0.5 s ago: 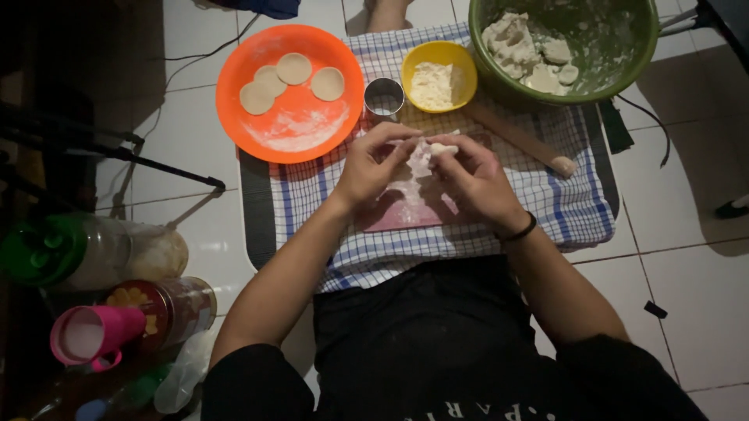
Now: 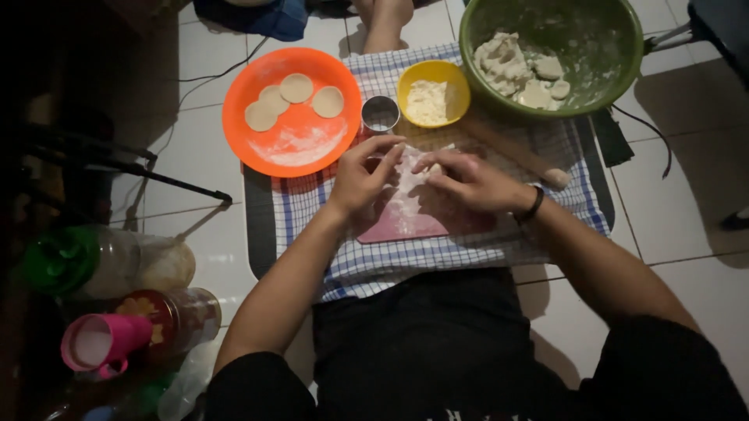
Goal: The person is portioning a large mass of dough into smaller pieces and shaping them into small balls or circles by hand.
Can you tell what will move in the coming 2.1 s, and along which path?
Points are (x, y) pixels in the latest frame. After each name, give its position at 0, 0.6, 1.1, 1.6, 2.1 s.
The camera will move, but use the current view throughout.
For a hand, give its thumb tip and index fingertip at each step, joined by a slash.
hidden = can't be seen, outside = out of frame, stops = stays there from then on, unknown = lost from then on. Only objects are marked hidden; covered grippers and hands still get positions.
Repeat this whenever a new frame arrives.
left hand: (400, 148)/(404, 142) (411, 164)/(413, 149) (408, 164)/(411, 149) (410, 164)/(412, 152) (415, 173)/(413, 167)
right hand: (429, 184)/(417, 171) (436, 165)/(425, 173) (443, 155)/(431, 162) (454, 142)/(464, 187) (445, 155)/(443, 176)

